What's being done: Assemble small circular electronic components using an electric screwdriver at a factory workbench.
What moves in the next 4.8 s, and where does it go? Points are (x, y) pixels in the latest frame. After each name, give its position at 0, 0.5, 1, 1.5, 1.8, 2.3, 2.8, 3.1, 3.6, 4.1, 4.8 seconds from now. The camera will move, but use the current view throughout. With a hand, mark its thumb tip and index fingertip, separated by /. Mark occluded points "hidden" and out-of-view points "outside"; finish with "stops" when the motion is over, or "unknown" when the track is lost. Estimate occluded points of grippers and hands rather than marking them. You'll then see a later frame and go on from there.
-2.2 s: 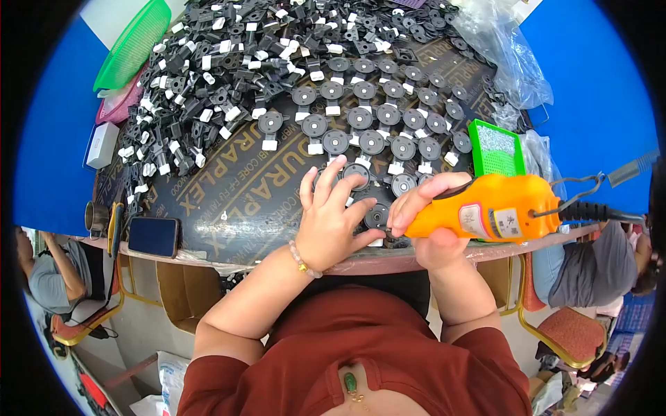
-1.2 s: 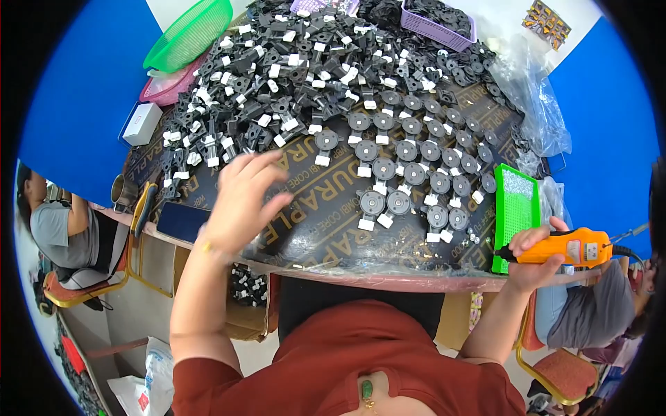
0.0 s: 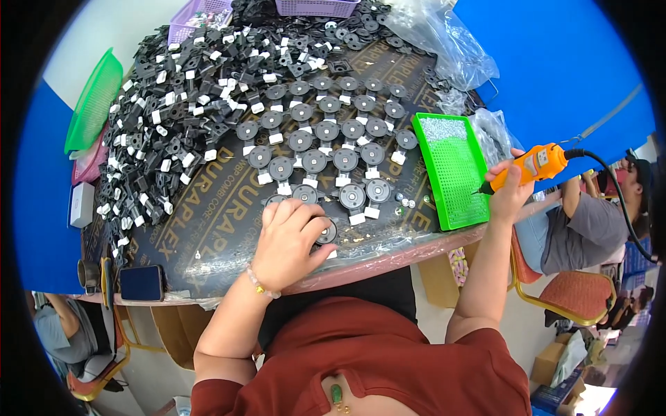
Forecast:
orange electric screwdriver: (529, 168) (532, 174) (533, 174) (443, 201) (405, 193) (405, 183) (388, 184) (455, 168) (520, 131) (526, 135) (387, 181)
left hand: (328, 248)/(327, 226) (328, 248)/(313, 221) (331, 246)/(317, 220) (331, 243)/(319, 216) (323, 233)/(318, 221) (337, 249)/(322, 218) (335, 248)/(323, 220) (332, 248)/(320, 222) (335, 248)/(320, 217) (333, 247)/(318, 218) (335, 248)/(323, 221)
right hand: (515, 163)/(516, 151) (518, 170)/(518, 157) (522, 168)/(521, 155) (450, 244)/(401, 168) (401, 233)/(359, 165) (390, 215)/(361, 155) (342, 219)/(339, 181) (449, 197)/(407, 134) (508, 124)/(508, 121) (515, 126)/(513, 121) (353, 224)/(334, 173)

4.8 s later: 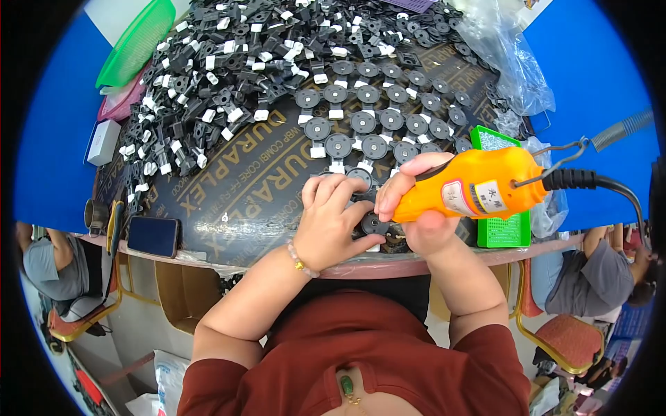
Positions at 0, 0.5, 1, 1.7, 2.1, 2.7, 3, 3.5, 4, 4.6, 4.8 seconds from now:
orange electric screwdriver: (468, 187) (477, 186) (567, 170) (588, 197) (500, 219) (464, 219) (480, 207) (565, 225) (582, 225) (564, 181) (566, 180)
black round component with white tab: (374, 224) (373, 226) (373, 222) (372, 222) (375, 222) (374, 222) (369, 233) (245, 236) hidden hidden hidden
black round component with white tab: hidden (326, 181) (326, 181) (326, 181) (326, 181) (326, 181) (326, 181) (326, 181) (318, 190) (370, 226) (372, 224)
left hand: (375, 239)/(370, 210) (374, 241)/(369, 212) (375, 237)/(370, 207) (374, 241)/(371, 206) (372, 240)/(370, 208) (374, 235)/(370, 207) (373, 249)/(370, 220) (258, 244)/(245, 217) (316, 210)/(314, 193) (364, 241)/(371, 218) (370, 244)/(371, 214)
right hand: (432, 223)/(410, 165) (446, 219)/(414, 158) (555, 158)/(556, 156) (583, 190)/(577, 171) (475, 260)/(442, 187) (407, 252)/(404, 203) (469, 240)/(412, 179) (575, 247)/(552, 193) (580, 235)/(571, 194) (557, 169)/(556, 164) (558, 169)/(558, 165)

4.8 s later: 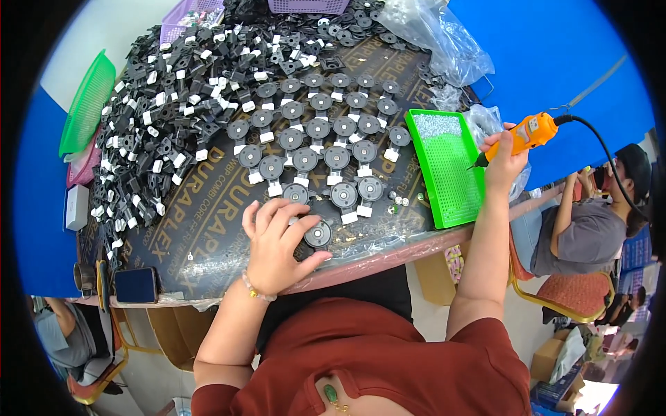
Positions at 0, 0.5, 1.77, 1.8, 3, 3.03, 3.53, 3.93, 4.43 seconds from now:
orange electric screwdriver: (518, 138) (541, 156) (503, 165) (514, 156) (500, 182) (481, 181) (383, 171) (374, 195) (423, 157)
right hand: (506, 130)/(506, 126) (538, 151)/(523, 131) (494, 182)/(472, 129) (499, 161)/(486, 126) (506, 197)/(475, 137) (483, 207)/(446, 143) (351, 212)/(328, 161) (337, 231)/(324, 180) (404, 194)/(365, 144)

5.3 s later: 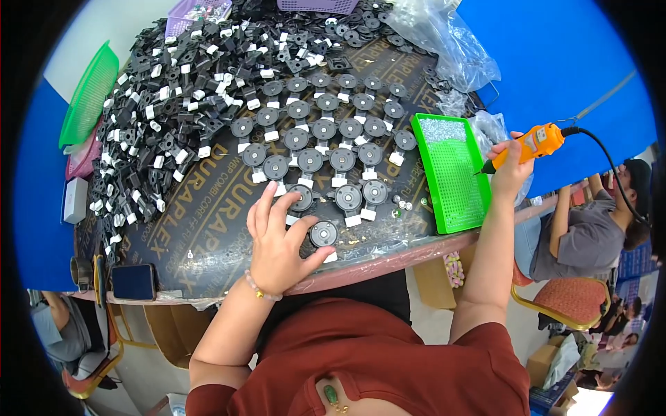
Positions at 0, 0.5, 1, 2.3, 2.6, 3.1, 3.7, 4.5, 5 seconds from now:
orange electric screwdriver: (527, 147) (526, 148) (444, 214) (532, 199) (531, 169) (524, 142) (544, 156) (398, 182) (387, 197)
black round component with white tab: (323, 234) (323, 234) (325, 234) (201, 283) hidden hidden hidden hidden hidden
black round component with white tab: (300, 198) (300, 198) (300, 198) (300, 198) (300, 198) (313, 229) (317, 233) (323, 231) (322, 233)
left hand: (327, 249)/(311, 224) (328, 250)/(312, 222) (327, 250)/(315, 223) (205, 302)/(186, 274) (293, 219)/(292, 203) (314, 246)/(311, 215) (322, 249)/(314, 218) stops
right hand: (514, 138)/(513, 134) (515, 138)/(515, 134) (436, 260)/(387, 192) (546, 221)/(517, 162) (523, 173)/(511, 144) (512, 133)/(512, 129) (536, 151)/(527, 133) (364, 221)/(342, 167) (335, 235)/(332, 192)

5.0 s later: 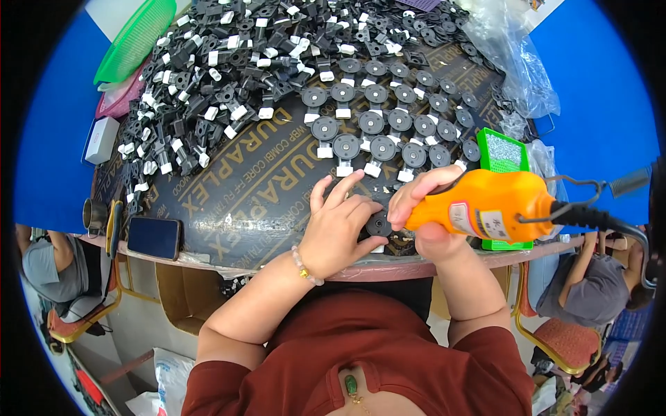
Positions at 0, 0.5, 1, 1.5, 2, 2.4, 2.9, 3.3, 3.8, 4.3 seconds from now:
orange electric screwdriver: (479, 207) (568, 173) (566, 163) (589, 182) (483, 190) (463, 195) (569, 166) (568, 166) (566, 166) (586, 191)
right hand: (429, 233)/(419, 188) (550, 169)/(540, 145) (555, 151)/(555, 150) (580, 173)/(575, 157) (445, 225)/(419, 165) (394, 228)/(397, 180) (550, 162)/(546, 147) (557, 155)/(558, 152) (556, 155)/(556, 153) (582, 193)/(567, 160)

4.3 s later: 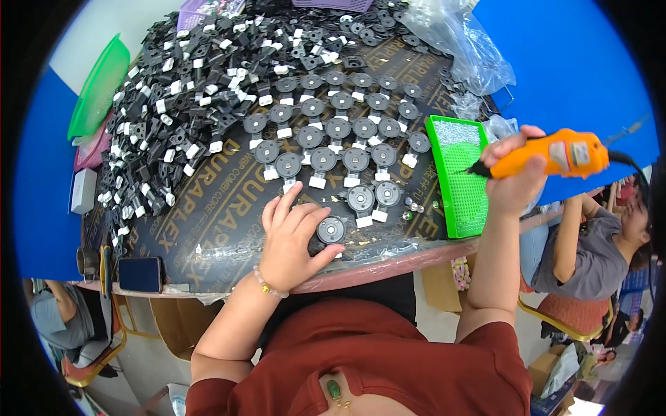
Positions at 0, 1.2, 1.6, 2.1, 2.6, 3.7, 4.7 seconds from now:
orange electric screwdriver: (546, 156) (416, 202) (417, 209) (427, 220) (414, 207) (515, 196) (524, 128)
black round component with white tab: (288, 165) (288, 165) (288, 165) (288, 165) (288, 165) (289, 166) (316, 225)
left hand: (337, 248)/(326, 214) (338, 250)/(331, 214) (337, 246)/(331, 217) (330, 243)/(327, 235) (337, 247)/(333, 218) (288, 186)/(287, 172) (319, 243)/(314, 212)
right hand: (540, 159)/(520, 128) (398, 245)/(363, 184) (389, 252)/(359, 189) (424, 274)/(373, 196) (380, 249)/(357, 197) (521, 224)/(484, 164) (508, 120)/(509, 116)

